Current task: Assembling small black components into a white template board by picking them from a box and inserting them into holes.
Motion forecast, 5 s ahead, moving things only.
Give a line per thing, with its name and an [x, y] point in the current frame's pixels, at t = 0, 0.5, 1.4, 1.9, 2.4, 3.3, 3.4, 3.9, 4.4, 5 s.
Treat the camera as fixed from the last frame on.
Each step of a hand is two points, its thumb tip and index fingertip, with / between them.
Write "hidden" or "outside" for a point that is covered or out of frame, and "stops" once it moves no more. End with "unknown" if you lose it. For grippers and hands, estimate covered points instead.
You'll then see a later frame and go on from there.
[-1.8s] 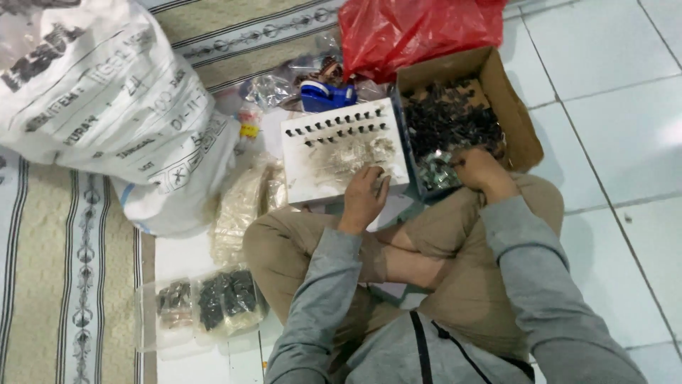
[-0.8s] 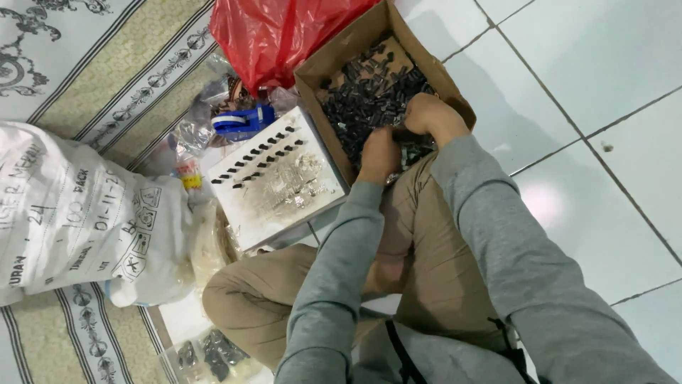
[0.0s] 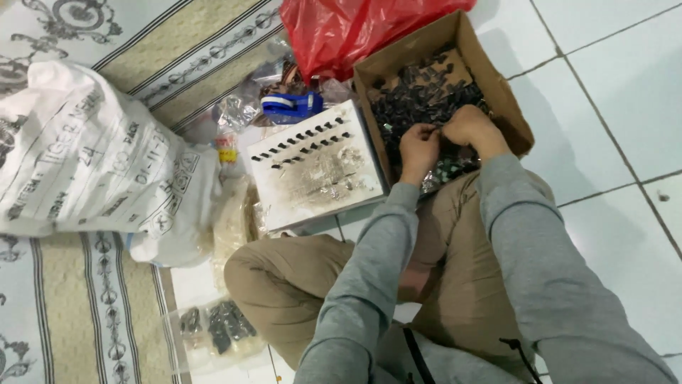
small black plastic component: hidden hidden [423, 121] [331, 146] [331, 145] [343, 157] [343, 157] [345, 156] [346, 153] [352, 151]
small metal connector insert: hidden hidden hidden [324, 154] [327, 146] [340, 157] [341, 157] hidden hidden hidden
left hand: [439, 131]/[436, 126] [439, 139]/[437, 140] [409, 138]/[410, 130] [318, 158]/[323, 151] [322, 147]/[326, 143] [333, 157]/[339, 154] [333, 158]/[341, 155] [332, 156]/[337, 151] [333, 155]/[337, 151] [325, 147]/[333, 145]
right hand: [445, 128]/[454, 134] [433, 132]/[452, 127] [424, 121]/[429, 121] [336, 145]/[334, 147] [334, 145]/[336, 148] [349, 157]/[346, 159] [349, 157]/[347, 160] [353, 159]/[349, 164] [356, 156]/[354, 156] [355, 155]/[353, 158]

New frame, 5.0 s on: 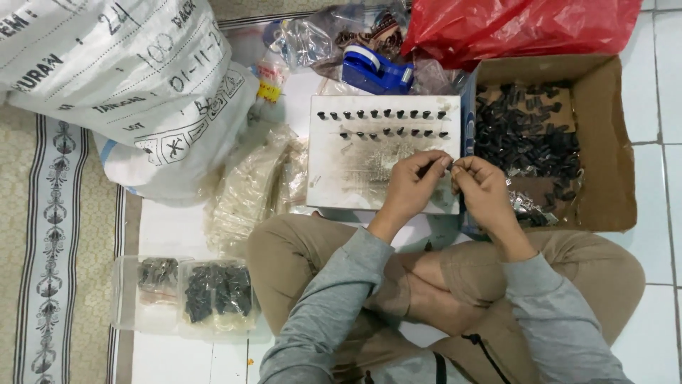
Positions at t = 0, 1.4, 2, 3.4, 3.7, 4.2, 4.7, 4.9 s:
small black plastic component: [454, 163] [338, 139] [334, 132] stops
left hand: [446, 153]/[451, 153] [325, 189]/[306, 153] [331, 175]/[314, 143] [332, 174]/[314, 142] [332, 170]/[315, 140] [331, 170]/[316, 142] [343, 148]/[330, 137] [411, 155]/[411, 136]
right hand: [457, 169]/[452, 172] [340, 139]/[340, 134] [332, 136]/[335, 133] [336, 134]/[335, 129] [334, 134]/[334, 129] [335, 128]/[335, 124] [488, 147]/[492, 134] [569, 175]/[581, 162]

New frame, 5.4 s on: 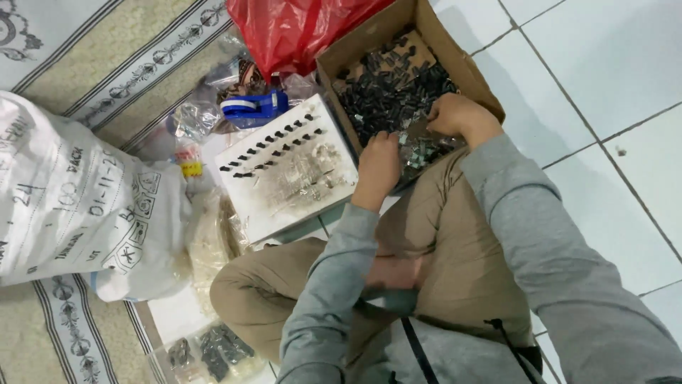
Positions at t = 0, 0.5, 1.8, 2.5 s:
left hand: [391, 150]/[394, 142] [403, 141]/[403, 139] [406, 133]/[406, 131] [298, 164]/[300, 156]
right hand: [424, 127]/[429, 121] [424, 120]/[430, 120] [425, 117]/[426, 125] [354, 116]/[352, 114]

